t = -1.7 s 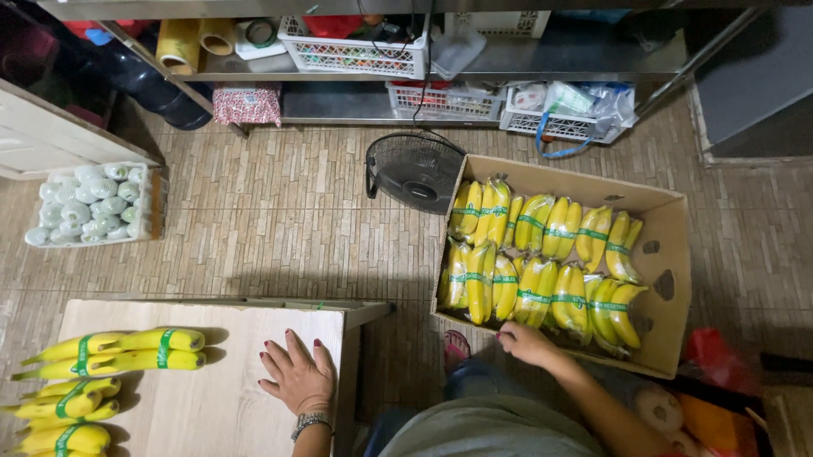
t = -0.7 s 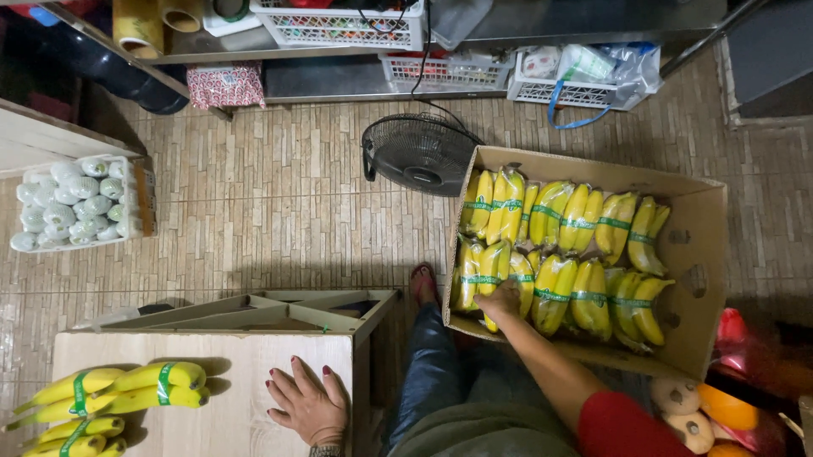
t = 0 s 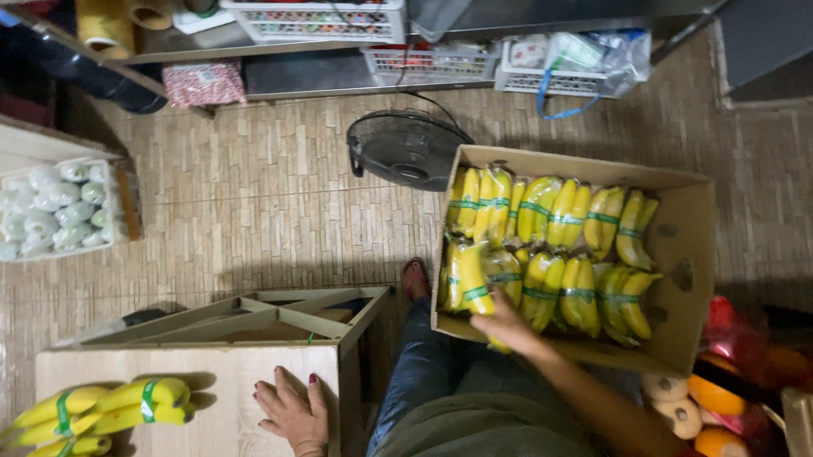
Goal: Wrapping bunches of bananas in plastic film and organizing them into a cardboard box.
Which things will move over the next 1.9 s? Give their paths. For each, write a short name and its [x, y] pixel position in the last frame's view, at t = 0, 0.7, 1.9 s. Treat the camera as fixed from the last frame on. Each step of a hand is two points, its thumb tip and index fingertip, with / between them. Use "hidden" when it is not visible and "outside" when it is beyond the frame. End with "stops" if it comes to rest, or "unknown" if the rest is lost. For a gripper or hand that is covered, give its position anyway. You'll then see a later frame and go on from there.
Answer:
wrapped banana bunch with green tape: [478, 289] [316, 383] [302, 391]
wrapped banana bunch with green tape: [493, 204] [493, 205] [532, 219]
left hand: [312, 380]/[276, 371] [303, 392]/[334, 367] [271, 388]/[321, 366]
right hand: [473, 318]/[476, 297] [466, 236]/[490, 221] [539, 217]/[542, 225]

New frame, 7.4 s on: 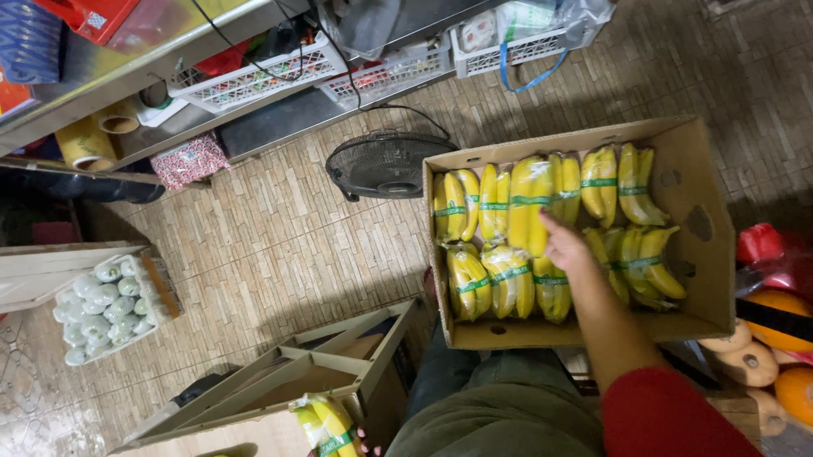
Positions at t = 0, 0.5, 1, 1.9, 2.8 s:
wrapped banana bunch with green tape: [530, 203] [487, 209] [487, 207] stops
right hand: [537, 209]/[534, 211] [497, 210]/[501, 211] [497, 211]/[497, 215] [489, 317]/[463, 278] [533, 306]/[508, 275]

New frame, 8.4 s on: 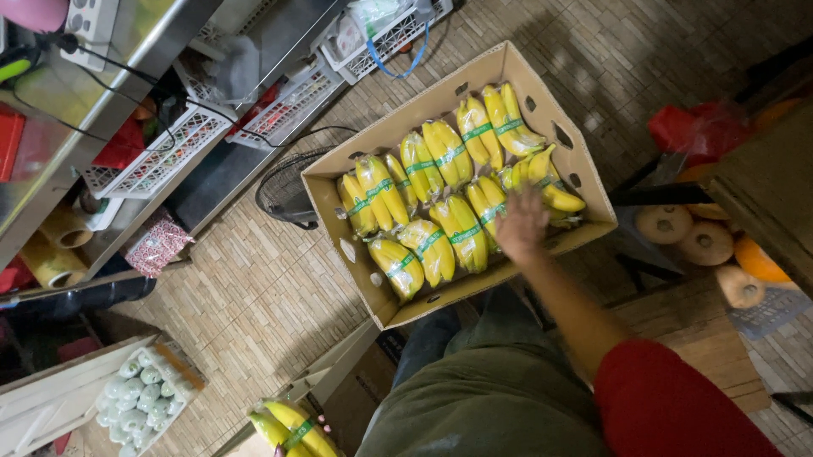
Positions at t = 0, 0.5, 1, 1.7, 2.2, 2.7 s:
wrapped banana bunch with green tape: hidden hidden [308, 415] [394, 226] [406, 179] [413, 173]
right hand: [497, 216]/[514, 191] [524, 206]/[547, 182] [462, 249]/[460, 210] [405, 225]/[414, 223] [420, 185]/[421, 191] [425, 175]/[427, 179]

